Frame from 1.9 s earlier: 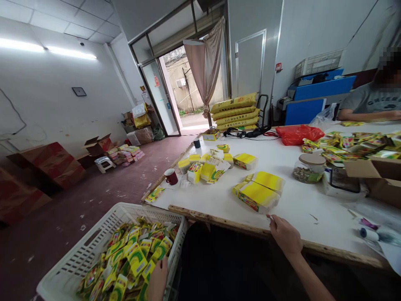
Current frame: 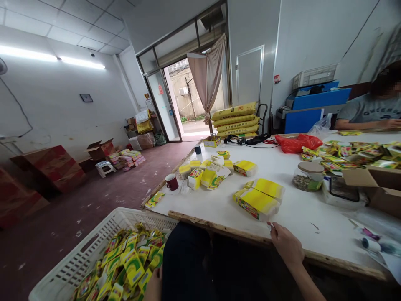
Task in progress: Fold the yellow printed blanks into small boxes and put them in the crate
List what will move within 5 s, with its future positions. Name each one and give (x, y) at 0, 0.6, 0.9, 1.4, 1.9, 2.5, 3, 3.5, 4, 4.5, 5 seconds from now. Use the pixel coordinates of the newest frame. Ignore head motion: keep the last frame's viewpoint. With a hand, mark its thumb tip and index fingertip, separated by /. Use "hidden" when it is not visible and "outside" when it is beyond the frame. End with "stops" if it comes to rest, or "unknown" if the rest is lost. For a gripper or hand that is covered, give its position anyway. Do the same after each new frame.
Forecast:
right hand: (273, 227)/(271, 228) (274, 227)/(273, 229) (273, 227)/(273, 229) (273, 227)/(272, 229) (272, 223)/(270, 222) (278, 210)/(264, 176) (273, 205)/(263, 182) (258, 216)/(244, 200) (241, 227)/(237, 221) (236, 232)/(234, 227) (234, 234)/(232, 231)

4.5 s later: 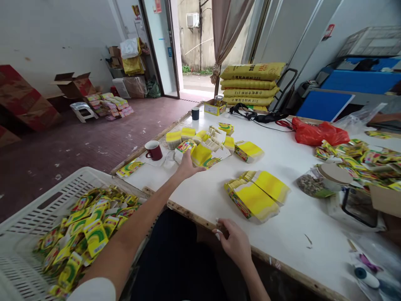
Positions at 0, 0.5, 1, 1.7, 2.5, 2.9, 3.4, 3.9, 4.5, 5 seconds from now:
thick stack of yellow printed box blanks: (202, 156) (204, 156) (202, 174) (194, 181) (193, 181) (196, 179) (196, 178) (197, 178) (196, 178) (197, 181)
left hand: (205, 169)/(191, 149) (214, 163)/(201, 144) (204, 183)/(203, 158) (192, 195)/(187, 166) (194, 194)/(190, 168) (200, 186)/(187, 168) (199, 185)/(188, 169) (200, 187)/(188, 168) (199, 189)/(189, 169) (198, 190)/(189, 169)
right hand: (218, 229)/(216, 222) (215, 230)/(214, 226) (214, 228)/(215, 226) (203, 191)/(210, 175) (202, 189)/(202, 190) (202, 185)/(203, 183) (204, 183)/(203, 183) (206, 185)/(204, 185) (202, 186)/(202, 187) unknown

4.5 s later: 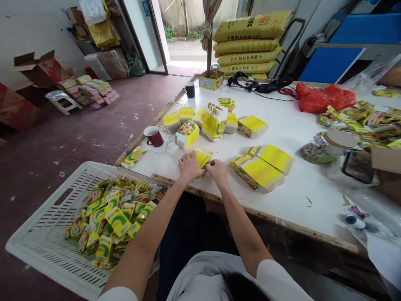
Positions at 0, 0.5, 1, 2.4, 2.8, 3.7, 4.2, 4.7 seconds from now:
thick stack of yellow printed box blanks: (202, 160) (203, 162) (203, 162) (202, 160) (186, 162) (181, 169) (182, 169) (186, 169)
left hand: (205, 169)/(193, 151) (204, 170)/(193, 151) (203, 170)/(194, 151) (206, 173)/(191, 149) (181, 166)/(193, 156) unknown

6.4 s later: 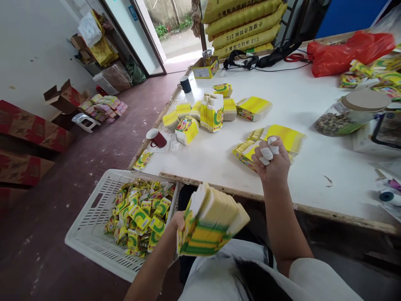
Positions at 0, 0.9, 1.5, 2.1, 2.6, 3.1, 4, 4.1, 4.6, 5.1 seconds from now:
thick stack of yellow printed box blanks: hidden (196, 235) (209, 159) (212, 160) (208, 162) (209, 161) (208, 162) (208, 161) (206, 163) (203, 163)
right hand: (270, 140)/(274, 146) (276, 209)/(281, 207) (248, 226)/(242, 213) (211, 172)/(215, 147) (216, 169)/(210, 158) (217, 169)/(212, 169) (221, 170)/(217, 163) (221, 169)/(218, 159) (215, 170)/(213, 147) (213, 170)/(208, 150)

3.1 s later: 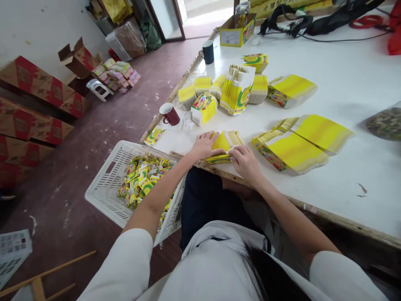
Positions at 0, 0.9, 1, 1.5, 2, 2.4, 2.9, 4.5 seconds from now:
thick stack of yellow printed box blanks: (224, 146) (224, 146) (224, 146) (222, 147) (220, 147) (214, 146) (217, 145) (204, 147)
left hand: (223, 149)/(218, 134) (222, 155)/(217, 132) (222, 155)/(217, 132) (221, 153)/(217, 134) (218, 139)/(211, 130) (191, 133)/(200, 129) (202, 148)/(199, 134) (174, 185)/(167, 176)
right hand: (232, 156)/(227, 155) (236, 158)/(233, 149) (236, 157)/(235, 146) (229, 157)/(231, 132) (227, 156)/(224, 134) (226, 155)/(224, 133) (226, 155)/(224, 132) (254, 139)/(250, 136)

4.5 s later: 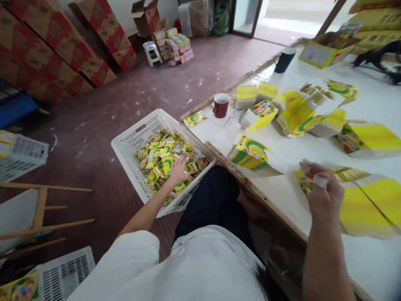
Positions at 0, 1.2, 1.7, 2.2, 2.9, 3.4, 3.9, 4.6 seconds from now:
left hand: (193, 172)/(189, 160) (177, 175)/(178, 165) (170, 173)/(168, 168) (182, 182)/(179, 179) (210, 172)/(206, 168) (218, 162)/(234, 159) (219, 165)/(232, 164) (208, 163)/(222, 165)
right hand: (318, 171)/(308, 165) (276, 202)/(272, 195) (270, 198)/(272, 193) (295, 195)/(285, 197) (260, 159)/(266, 157) (233, 183)/(237, 181) (229, 187)/(233, 186) (217, 186)/(226, 183)

